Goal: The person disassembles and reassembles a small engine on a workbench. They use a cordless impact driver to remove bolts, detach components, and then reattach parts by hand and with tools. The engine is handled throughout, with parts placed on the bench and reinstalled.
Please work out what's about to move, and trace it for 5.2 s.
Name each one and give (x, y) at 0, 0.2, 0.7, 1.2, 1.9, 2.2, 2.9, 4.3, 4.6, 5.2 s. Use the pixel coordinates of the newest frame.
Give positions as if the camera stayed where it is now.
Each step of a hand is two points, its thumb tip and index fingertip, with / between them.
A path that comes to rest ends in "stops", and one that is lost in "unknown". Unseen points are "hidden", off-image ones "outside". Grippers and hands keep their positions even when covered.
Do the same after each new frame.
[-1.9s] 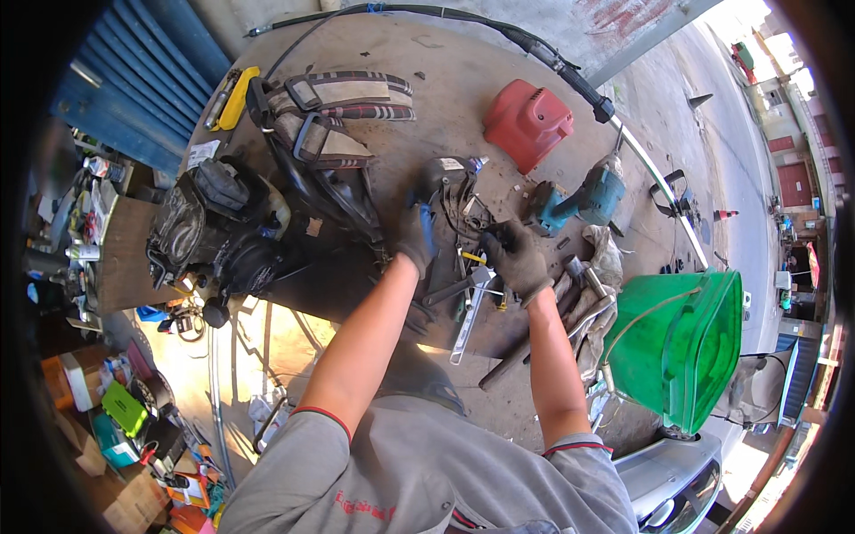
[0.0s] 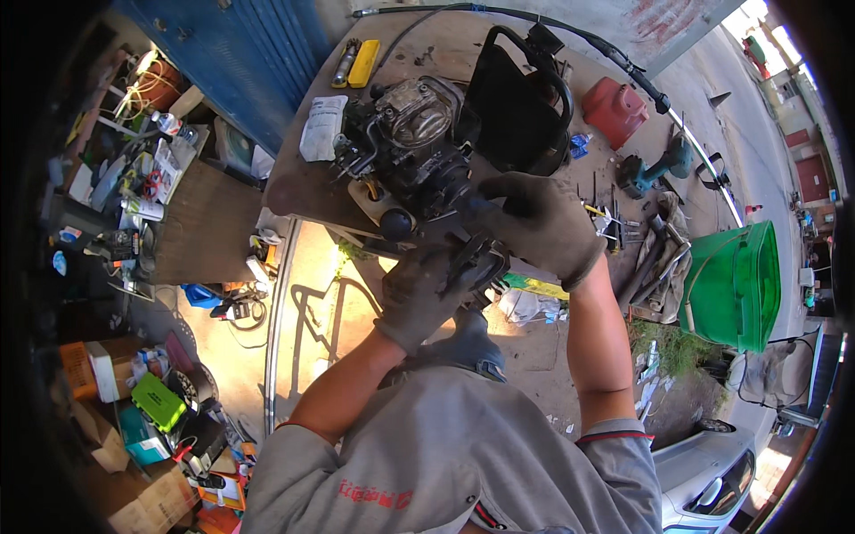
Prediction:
black air filter housing with hinged cover: (474, 270) (444, 268) (418, 290) (448, 284) (425, 233) (425, 215) (409, 194) (415, 184) stops
small metal baffle plate: hidden hidden hidden (458, 258) (424, 215) (424, 201) (410, 166) (426, 177) stops
left hand: (464, 274)/(454, 253) (430, 284)/(422, 259) (375, 287)/(379, 248) (376, 143)/(421, 129) (410, 119)/(440, 84) (417, 119)/(442, 83) (416, 97)/(439, 78) (396, 137)/(434, 79) (402, 154)/(434, 81) (397, 161)/(438, 98)
right hand: (482, 213)/(490, 196) (489, 256)/(497, 216) (435, 299)/(430, 274) (464, 295)/(464, 274) (439, 255)/(449, 228) (442, 235)/(450, 204) (440, 210)/(451, 181) (443, 203)/(456, 181) (444, 186)/(455, 175) (435, 187)/(447, 190)

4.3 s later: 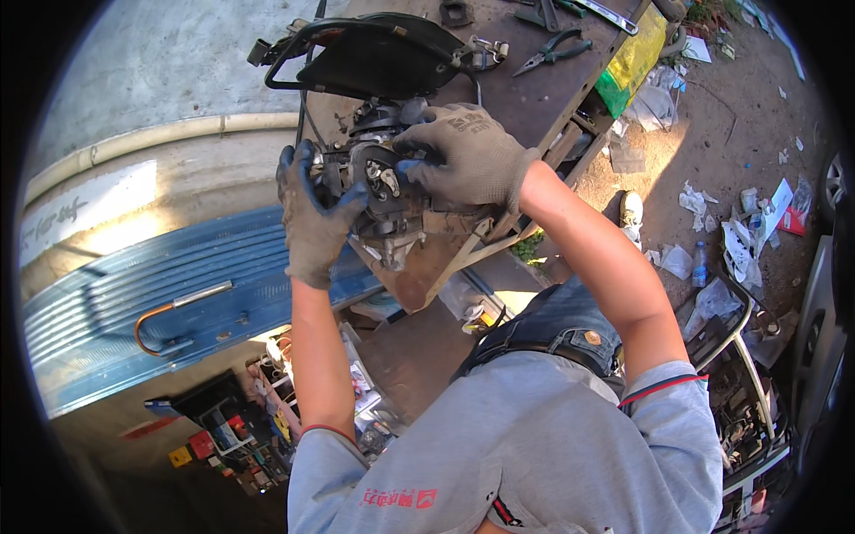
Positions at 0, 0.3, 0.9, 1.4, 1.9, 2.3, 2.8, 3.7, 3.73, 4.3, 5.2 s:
small engine with fuel tank: (374, 167) (370, 166) (371, 163) (378, 179) (393, 199) (400, 199) (396, 191) (407, 167) (409, 165) (411, 160) (384, 174)
black air filter housing with hinged cover: (398, 187) (396, 186) (389, 188) (399, 208) (394, 234) (402, 235) (399, 224) (413, 204) (413, 204) (408, 206) (394, 200)
small metal baffle plate: (383, 178) (386, 175) (385, 180) (397, 209) hidden hidden hidden hidden hidden hidden hidden
left hand: (351, 190)/(305, 148) (364, 191)/(306, 148) (369, 198)/(317, 149) (389, 235)/(341, 173) (386, 262)/(360, 202) (384, 264)/(368, 190) (382, 247)/(364, 178) (358, 194)/(379, 184) (358, 194)/(380, 183) (359, 198)/(381, 192) (384, 242)/(334, 149)
right hand: (414, 168)/(405, 144) (401, 160)/(402, 143) (399, 171)/(414, 156) (425, 205)/(413, 168) (447, 239)/(416, 194) (457, 233)/(419, 197) (427, 252)/(406, 180) (415, 256)/(413, 157) (415, 256)/(413, 157) (409, 256)/(409, 162) (402, 250)/(400, 151)

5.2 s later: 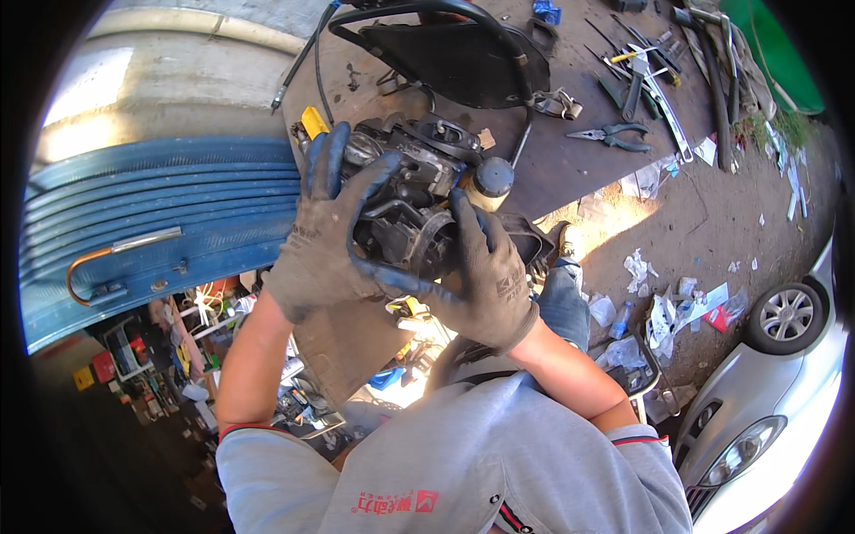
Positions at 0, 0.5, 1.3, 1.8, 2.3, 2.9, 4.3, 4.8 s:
small engine with fuel tank: (407, 180) (415, 175) (419, 176) (422, 174) (415, 173) (403, 172) (400, 197) (410, 187)
black air filter housing with hinged cover: (438, 243) (441, 230) (446, 228) (444, 228) (439, 227) (444, 224) (471, 263) (457, 258)
left hand: (412, 281)/(391, 156) (418, 263)/(385, 148) (430, 258)/(394, 153) (434, 251)/(399, 179) (425, 247)/(385, 170) (453, 253)/(381, 168) (462, 306)/(350, 236) (471, 291)/(369, 219)
right hand: (422, 287)/(464, 192) (452, 246)/(467, 203) (461, 235)/(467, 198) (466, 232)/(468, 200) (461, 241)/(460, 194) (463, 231)/(457, 186) (569, 46)/(562, 29) (508, 41)/(509, 39)

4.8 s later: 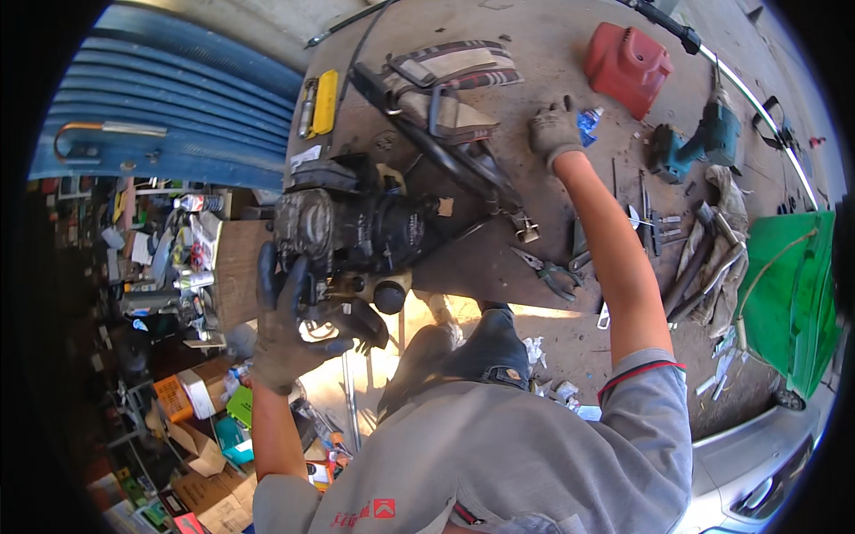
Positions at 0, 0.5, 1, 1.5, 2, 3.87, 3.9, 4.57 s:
black air filter housing with hinged cover: (347, 320) (356, 332) (382, 339) stops
slim socket driver: hidden hidden (653, 230) (653, 230) (656, 235) (375, 383) (374, 383) (388, 382)
left hand: (351, 339)/(300, 258) (335, 323)/(319, 252) (368, 387)/(382, 370) (458, 371)/(470, 351) (447, 362)/(444, 352) (355, 377)/(356, 363) (354, 377)/(356, 365) (302, 256)/(320, 238)
right hand: (533, 126)/(537, 123) (470, 297)/(471, 279) (392, 380)/(394, 355) (481, 367)/(473, 350) (658, 252)/(649, 247) (362, 398)/(372, 374) (363, 398)/(372, 374) (394, 401)/(382, 372)

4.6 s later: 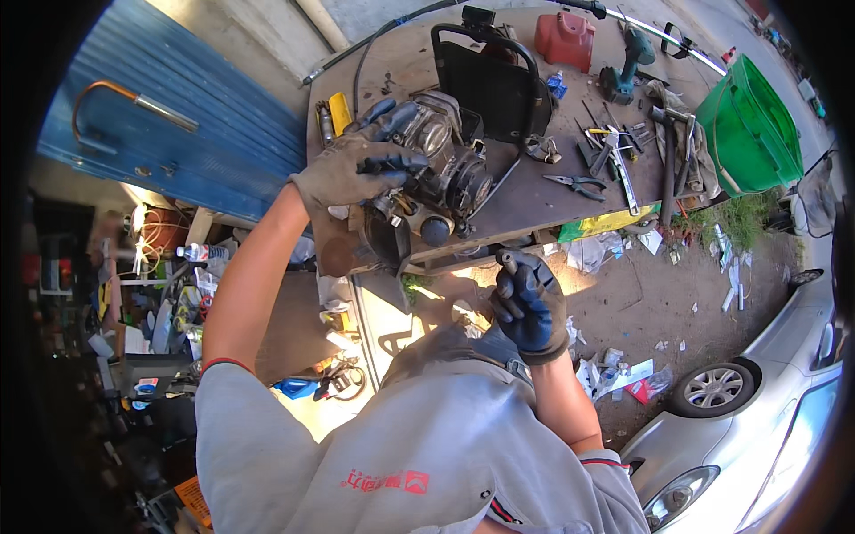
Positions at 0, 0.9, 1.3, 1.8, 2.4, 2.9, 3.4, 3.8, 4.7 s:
small engine with fuel tank: (430, 160) (440, 161) (443, 158) (444, 155) (441, 155) (440, 157) (425, 162) (411, 167) (416, 168)
black air filter housing with hinged cover: (385, 238) (460, 195) (460, 191) (463, 187) (459, 188) (456, 190) (444, 191) (456, 212) (464, 218)
slim socket driver: (513, 271) (479, 215) (478, 198) (478, 190) (474, 190) (481, 196) (473, 185) (577, 163) hidden
left hand: (395, 175)/(414, 151) (444, 225)/(460, 139) (449, 224)/(465, 138) (456, 223)/(461, 135) (452, 226)/(462, 138) (447, 224)/(460, 137) (451, 223)/(455, 139) (450, 216)/(441, 137) (482, 150)/(449, 130)
right hand: (531, 275)/(506, 256) (489, 230)/(485, 210) (490, 214)/(488, 193) (487, 201)/(499, 187) (487, 203)/(494, 195) (481, 203)/(492, 192) (472, 199)/(485, 200) (585, 162)/(562, 155) (541, 87)/(542, 87)

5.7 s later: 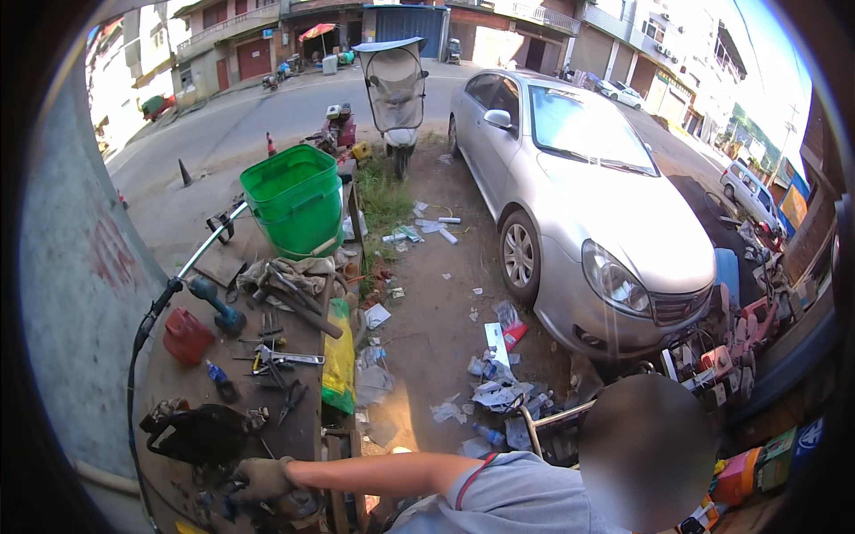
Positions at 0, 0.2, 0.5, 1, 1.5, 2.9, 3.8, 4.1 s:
small engine with fuel tank: (234, 497) (238, 508) (238, 508) (238, 508) (238, 508) (255, 506) stops
slim socket driver: hidden hidden (244, 481) (244, 481) (242, 478) (273, 495) stops
left hand: (239, 501)/(223, 490) (226, 499)/(223, 493) (235, 498)/(225, 484) (245, 497)/(227, 481) (244, 494)/(217, 476) (230, 486)/(222, 487) stops
right hand: (239, 497)/(238, 492) (236, 486)/(234, 483) (253, 484)/(236, 476) (254, 482)/(237, 477) (247, 476)/(239, 475) (283, 492)/(264, 481) (279, 492)/(274, 484) (286, 493)/(272, 482)

